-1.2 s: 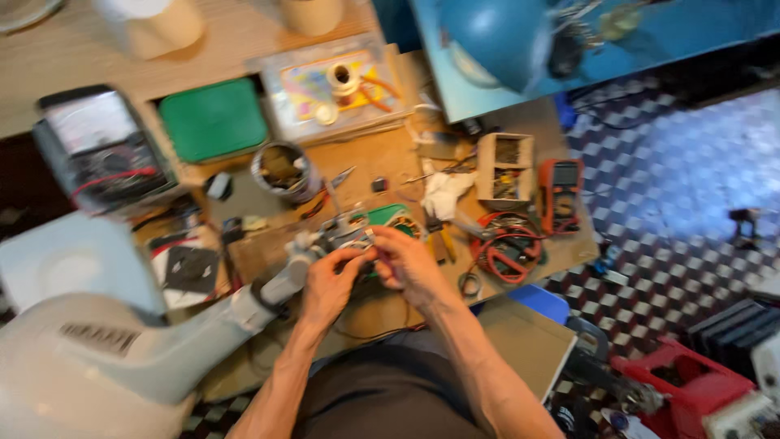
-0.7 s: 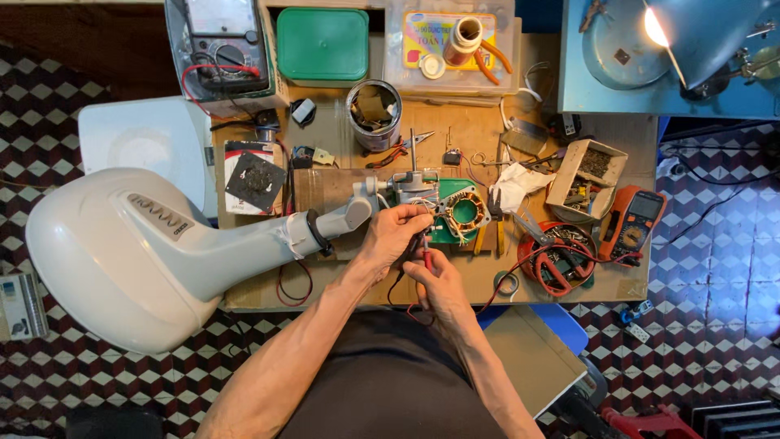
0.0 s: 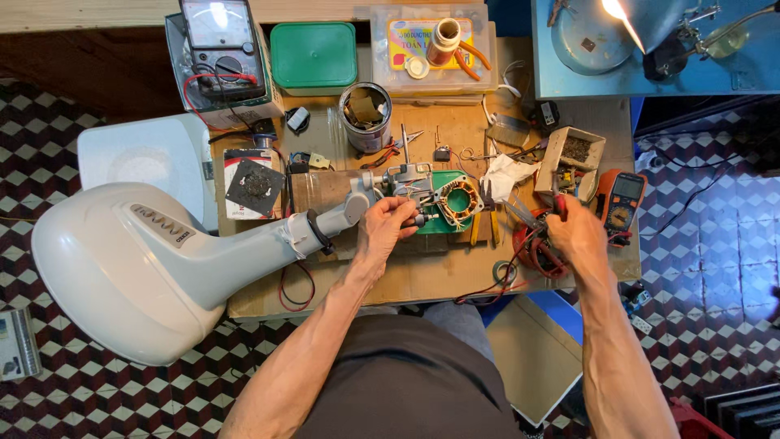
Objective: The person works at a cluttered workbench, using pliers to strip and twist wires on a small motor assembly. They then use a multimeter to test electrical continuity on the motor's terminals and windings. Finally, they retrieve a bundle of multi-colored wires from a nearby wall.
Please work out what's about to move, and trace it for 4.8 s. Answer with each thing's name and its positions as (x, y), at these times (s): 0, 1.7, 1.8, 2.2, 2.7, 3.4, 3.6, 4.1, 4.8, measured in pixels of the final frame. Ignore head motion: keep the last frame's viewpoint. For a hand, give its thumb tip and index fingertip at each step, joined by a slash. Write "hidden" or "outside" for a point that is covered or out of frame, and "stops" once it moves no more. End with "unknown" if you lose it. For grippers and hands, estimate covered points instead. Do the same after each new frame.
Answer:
left hand: (410, 204)/(411, 204) (401, 199)/(397, 194) (404, 201)/(398, 194) (399, 193)/(396, 193) (393, 194)/(395, 193) (392, 192)/(394, 191) (398, 187)/(398, 186) (392, 178)/(389, 178) (483, 260)/(514, 269)

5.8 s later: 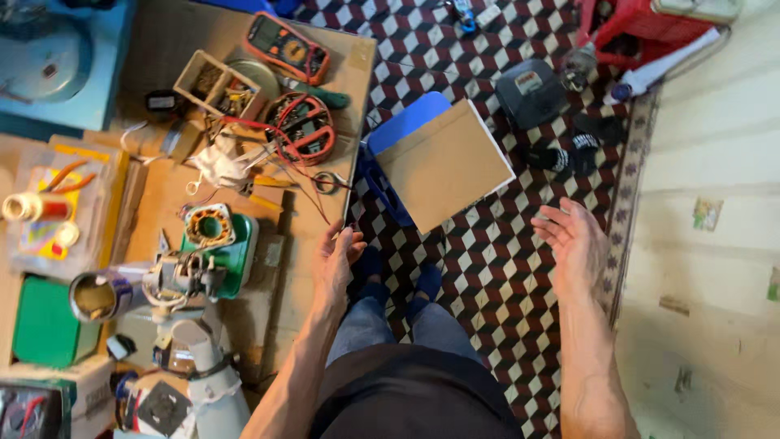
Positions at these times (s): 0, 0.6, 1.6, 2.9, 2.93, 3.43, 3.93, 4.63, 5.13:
left hand: (347, 231)/(344, 221) (488, 200)/(491, 192) outside/(757, 215) unknown
right hand: (573, 210)/(559, 202) (596, 269)/(577, 263) outside unknown

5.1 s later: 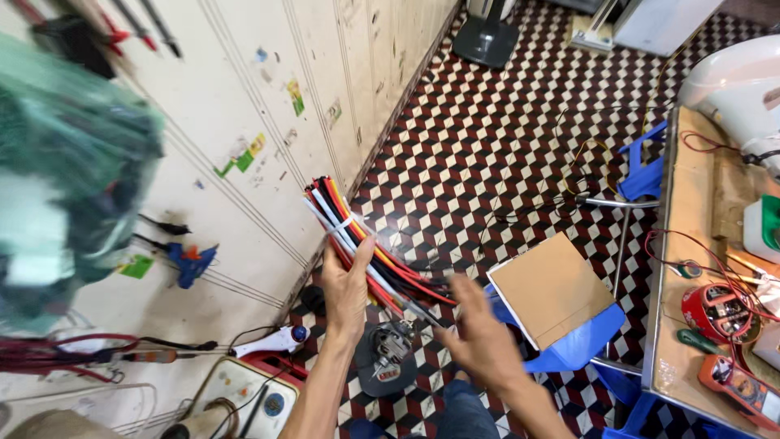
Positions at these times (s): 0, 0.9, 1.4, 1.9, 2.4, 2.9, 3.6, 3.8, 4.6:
bundle of multi-colored wire sleeves: (366, 254) (557, 130) (526, 54) (579, 47) (714, 51) outside outside outside outside
red-handled scissors: (724, 305) (724, 305) (724, 305) (724, 305) (724, 305) (724, 305) (724, 305) (724, 305) (733, 275)
left hand: (367, 239)/(359, 230) (556, 124)/(546, 102) (535, 32)/(532, 31) (598, 10)/(595, 21) (738, 25)/(734, 39) outside outside outside outside
right hand: (445, 331)/(455, 276) (666, 139)/(642, 144) (600, 88)/(599, 90) (640, 95)/(638, 103) (756, 102)/(752, 121) outside/(778, 132) (714, 286)/(736, 310) (715, 291)/(745, 310) (755, 258)/(727, 275)

